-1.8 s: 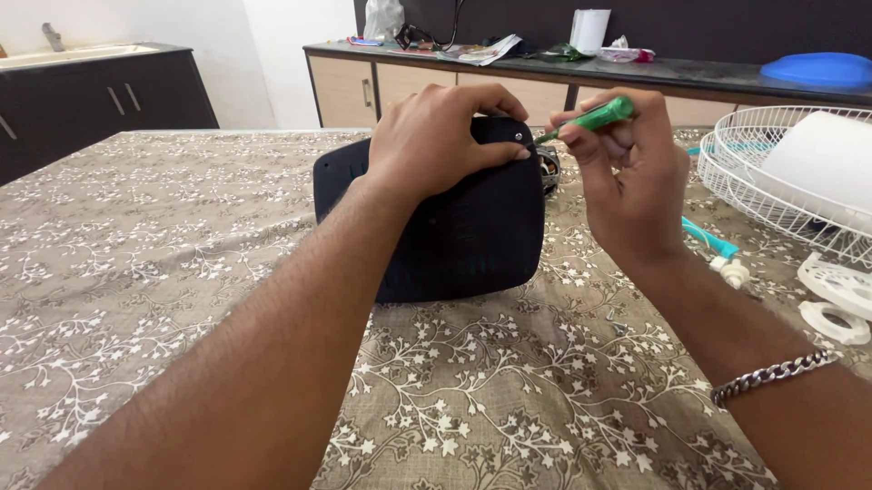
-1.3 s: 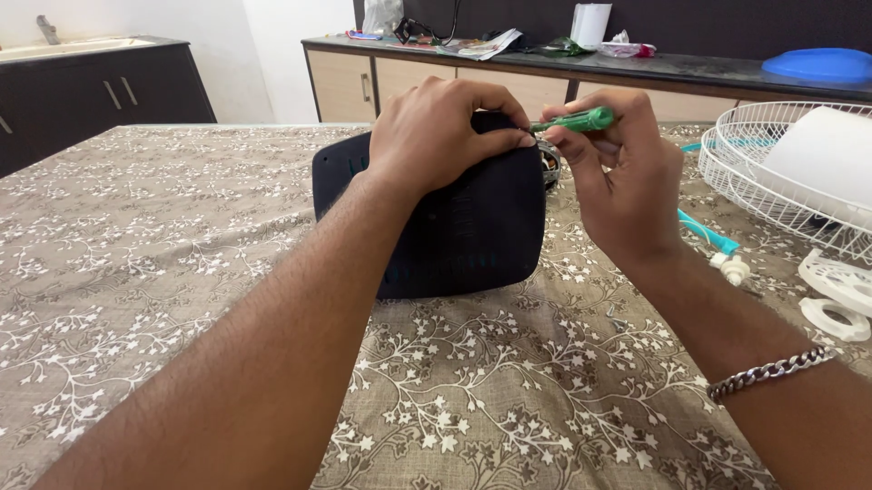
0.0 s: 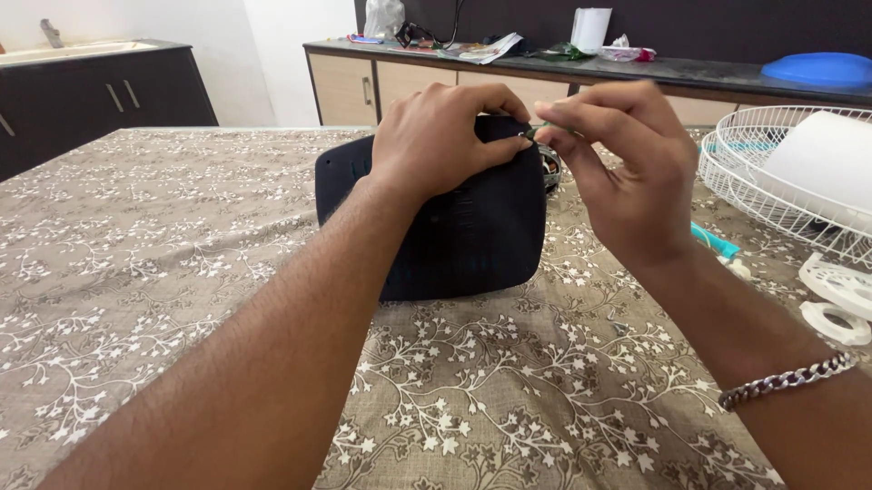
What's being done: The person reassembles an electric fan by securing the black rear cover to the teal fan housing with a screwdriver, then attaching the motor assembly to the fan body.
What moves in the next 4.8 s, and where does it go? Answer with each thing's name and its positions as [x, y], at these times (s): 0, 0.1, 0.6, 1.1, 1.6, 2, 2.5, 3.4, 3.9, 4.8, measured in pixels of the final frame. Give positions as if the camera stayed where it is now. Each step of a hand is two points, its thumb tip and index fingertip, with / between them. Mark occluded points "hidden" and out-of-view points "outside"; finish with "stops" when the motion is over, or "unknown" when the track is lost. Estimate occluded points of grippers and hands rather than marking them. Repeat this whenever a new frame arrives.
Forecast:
green screwdriver: [561, 129] [559, 130] [555, 132] [557, 129] [559, 126] [542, 136] [550, 139] [577, 127] [554, 139] [615, 101]
left hand: [525, 145]/[514, 115] [528, 148]/[515, 118] [525, 145]/[518, 129] [528, 145]/[517, 121] [531, 145]/[522, 128] [529, 147]/[516, 123] [527, 149]/[518, 131] [530, 152]/[526, 136] [529, 148]/[521, 133] [539, 156]/[534, 132]
right hand: [545, 129]/[545, 99] [553, 139]/[551, 103] [555, 149]/[553, 99] [546, 133]/[538, 102] [571, 137]/[569, 98] [552, 151]/[533, 115] [555, 153]/[546, 113] [563, 128]/[572, 115] [554, 144]/[542, 109] [605, 91]/[632, 73]

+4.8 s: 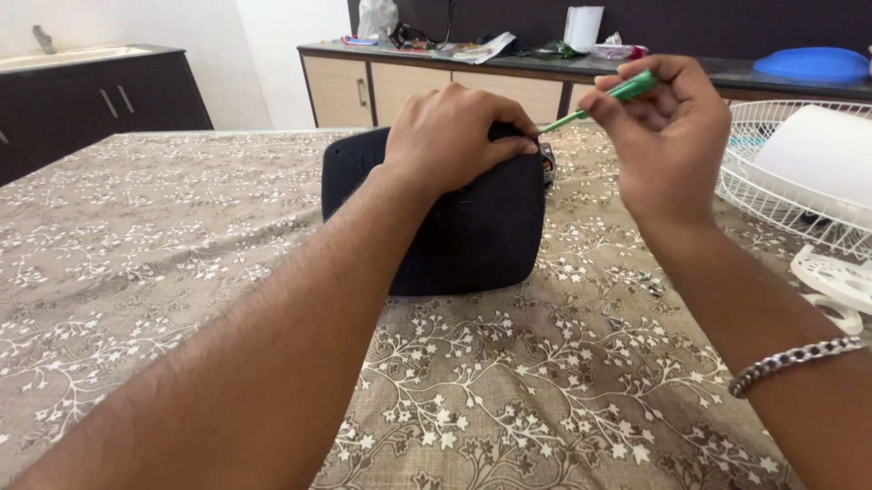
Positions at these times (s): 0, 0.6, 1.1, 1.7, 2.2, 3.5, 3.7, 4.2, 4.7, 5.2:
fan housing with black cover: [443, 212] [432, 210] [432, 209] [433, 209] [421, 178] [397, 163] [404, 160] [419, 152] [410, 156] [414, 160]
green screwdriver: [605, 99] [608, 248] [614, 282] [592, 275] [575, 214] [572, 215] [576, 215] [565, 225] stops
small silver screw: hidden [520, 139] [524, 140] [525, 142] [510, 99] [477, 77] [488, 76] [512, 78] [494, 70] [498, 73]
left hand: [532, 154]/[527, 131] [357, 115]/[304, 78] [390, 260]/[371, 242] [391, 255]/[374, 243] [376, 224]/[370, 223] [481, 212]/[476, 212] [485, 213]/[475, 215] [495, 219]/[482, 211] [497, 218]/[487, 213] [503, 222]/[498, 220]
right hand: [595, 90]/[621, 71] [573, 284]/[594, 283] [590, 318]/[613, 314] [569, 307]/[581, 302] [550, 223]/[547, 229] [534, 202]/[531, 204] [536, 208]/[533, 201] [533, 221]/[524, 212] [532, 220]/[528, 219] [527, 218]/[525, 222]

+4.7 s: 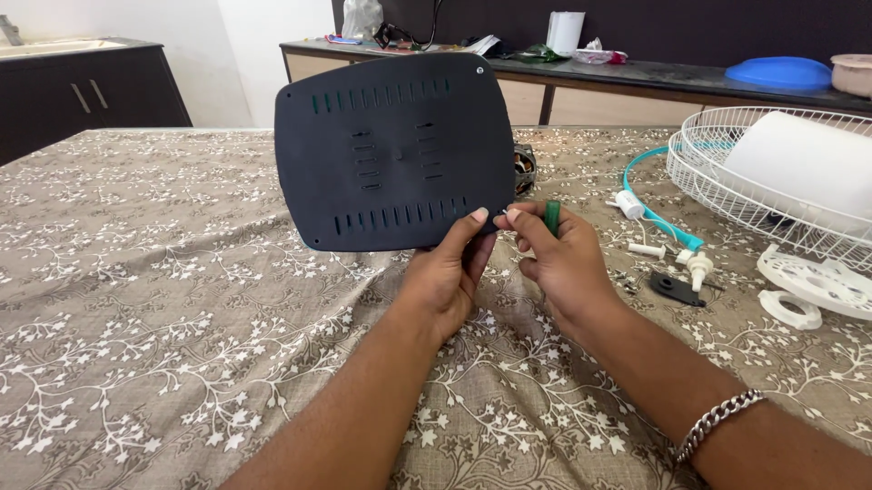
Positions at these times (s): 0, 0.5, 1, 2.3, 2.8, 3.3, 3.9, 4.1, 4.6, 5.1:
green screwdriver: [552, 222] [546, 220] [563, 226] [557, 197] [544, 200] [541, 198] [526, 191] stops
small silver screw: [505, 211] [503, 212] [501, 212] [495, 212] [493, 212] [494, 213] [491, 215] [491, 217] [488, 217] [482, 215]
right hand: [517, 218]/[513, 217] [512, 216]/[510, 220] [574, 185]/[541, 193] [537, 206]/[553, 186] [523, 208]/[542, 195] [518, 209]/[536, 193] [517, 202]/[521, 152] [525, 209]/[529, 160] [520, 206]/[524, 158] [513, 209]/[516, 162]

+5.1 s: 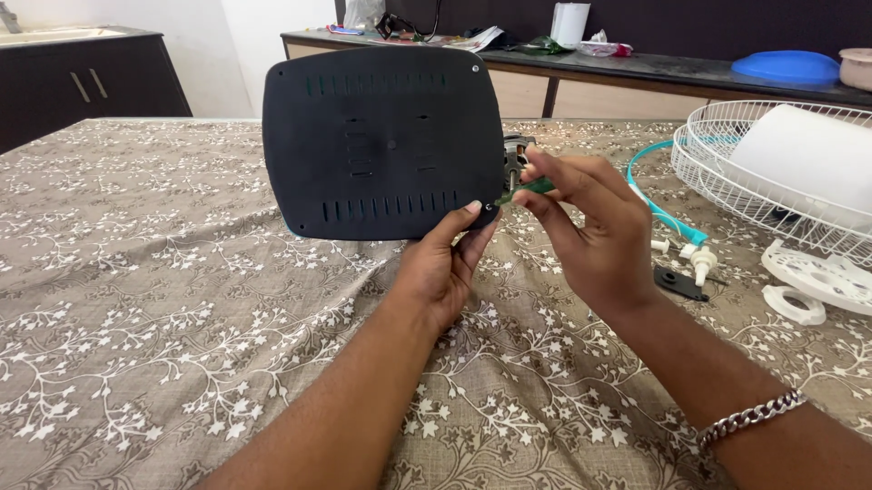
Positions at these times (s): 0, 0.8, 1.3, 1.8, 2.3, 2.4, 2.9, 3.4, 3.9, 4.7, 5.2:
fan housing with black cover: [386, 144] [393, 148] [392, 148] [388, 145] [406, 143] [408, 144] [406, 150] [409, 146] [403, 147] [431, 151] [449, 159]
green screwdriver: [530, 188] [536, 192] [540, 188] [532, 192] [542, 194] [541, 195] [536, 201] [537, 198] [541, 199] [579, 211] [585, 191]
small silver screw: [476, 68] [484, 79] [484, 78] [479, 73] [501, 80] [503, 81] [500, 86] [505, 86] [497, 83] [532, 88] [538, 80]
small silver screw: [489, 207] [490, 216] [490, 216] [486, 211] [501, 216] [501, 217] [499, 221] [502, 220] [496, 218] [524, 227] [546, 219]
left hand: [477, 208]/[477, 204] [476, 214]/[475, 210] [478, 216]/[477, 214] [477, 211]/[476, 206] [488, 215]/[486, 211] [488, 216]/[486, 210] [486, 220]/[484, 215] [488, 219]/[489, 215] [485, 220]/[487, 216] [504, 220]/[493, 221] [366, 165]/[383, 187]
right hand: [520, 201]/[524, 153] [526, 204]/[535, 148] [529, 203]/[541, 147] [526, 206]/[534, 141] [525, 203]/[533, 166] [523, 205]/[535, 159] [523, 215]/[525, 172] [519, 214]/[527, 165] [527, 215]/[535, 166] [545, 188]/[551, 199] [543, 187]/[547, 188]

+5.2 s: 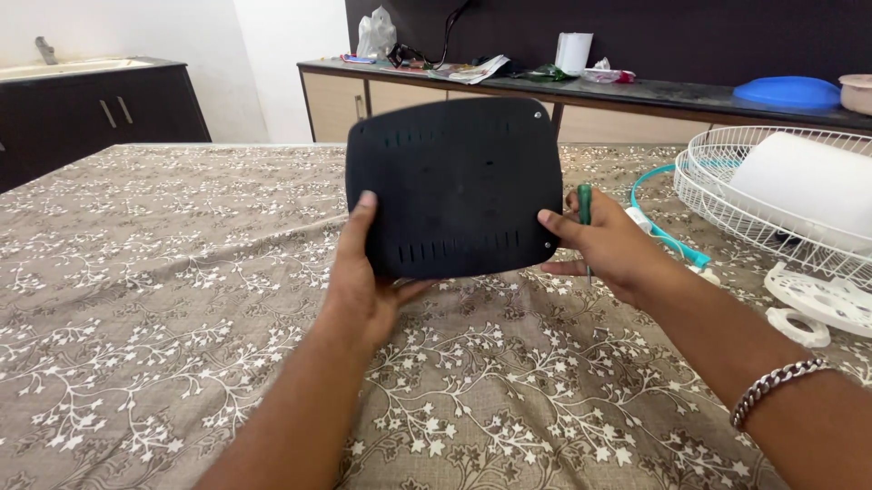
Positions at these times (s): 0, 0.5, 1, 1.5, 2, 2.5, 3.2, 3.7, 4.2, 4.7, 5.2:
fan housing with black cover: [454, 188] [460, 192] [442, 153] [433, 144] [450, 155] [452, 155] [467, 162] [463, 161] [458, 157] stops
green screwdriver: [585, 218] [626, 274] [614, 307] [596, 282] [479, 238] [470, 261] [466, 268] [459, 276] stops
small silver screw: [537, 114] [538, 114] [491, 55] [462, 36] [478, 50] [486, 53] [513, 66] [502, 64] [495, 61] stops
small silver screw: [548, 245] [554, 239] [551, 172] [545, 143] [558, 158] [561, 164] [572, 182] [567, 178] [563, 173] stops
small silver screw: hidden [593, 332] [586, 334] [537, 312] [487, 289] [435, 265] [432, 268] stops
left hand: [375, 194]/[390, 214] [390, 198]/[380, 201] [369, 185]/[375, 185] [368, 200]/[381, 196] [377, 211]/[394, 201] [380, 207]/[392, 198] [397, 209]/[404, 208] [392, 210]/[400, 203] [388, 210]/[394, 203] stops
right hand: [544, 213]/[548, 215] [591, 308]/[600, 300] [588, 340]/[610, 336] [579, 298]/[591, 310] [449, 245]/[445, 249] [446, 269]/[437, 265] [434, 268]/[438, 272] [428, 280]/[425, 256] [424, 279]/[425, 260] [428, 278]/[436, 267] [427, 277]/[435, 257]

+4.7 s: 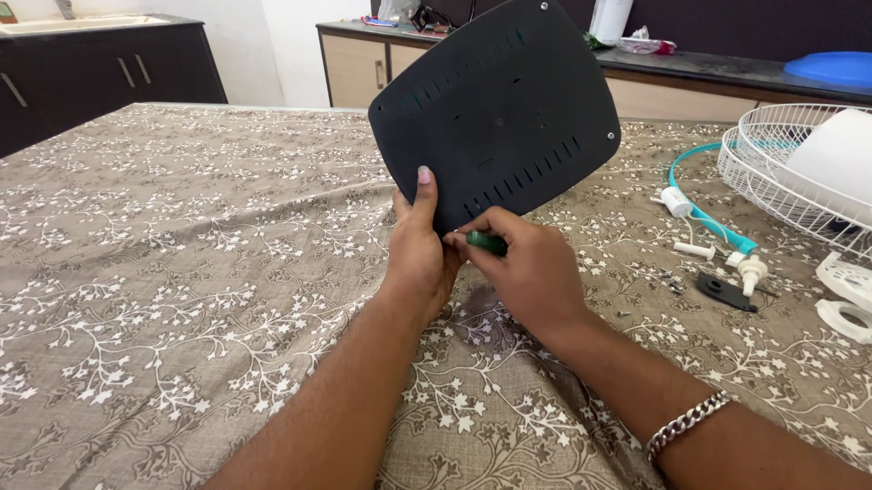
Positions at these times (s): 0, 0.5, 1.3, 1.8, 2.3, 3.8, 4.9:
fan housing with black cover: [495, 116] [494, 116] [492, 115] [493, 115] [502, 125] [483, 111] [475, 101]
green screwdriver: [486, 242] [488, 243] [485, 247] [490, 251] [489, 257] [542, 155] [530, 171]
small silver screw: [544, 5] [543, 5] [541, 1] outside [560, 16] outside hidden
small silver screw: [610, 135] [610, 135] [609, 133] [611, 133] [617, 150] [601, 121] [594, 102]
small silver screw: [456, 234] [455, 233] [454, 233] [453, 232] [457, 239] [451, 225] [447, 216]
left hand: [417, 171]/[422, 169] [418, 171]/[421, 168] [414, 171]/[421, 165] [413, 172]/[418, 167] [420, 175]/[425, 171] [438, 182]/[425, 162] [434, 177]/[424, 155]
right hand: [456, 246]/[464, 234] [455, 244]/[464, 224] [456, 249]/[454, 225] [460, 255]/[460, 228] [456, 254]/[448, 228] [526, 160]/[513, 138] [516, 185]/[500, 204]

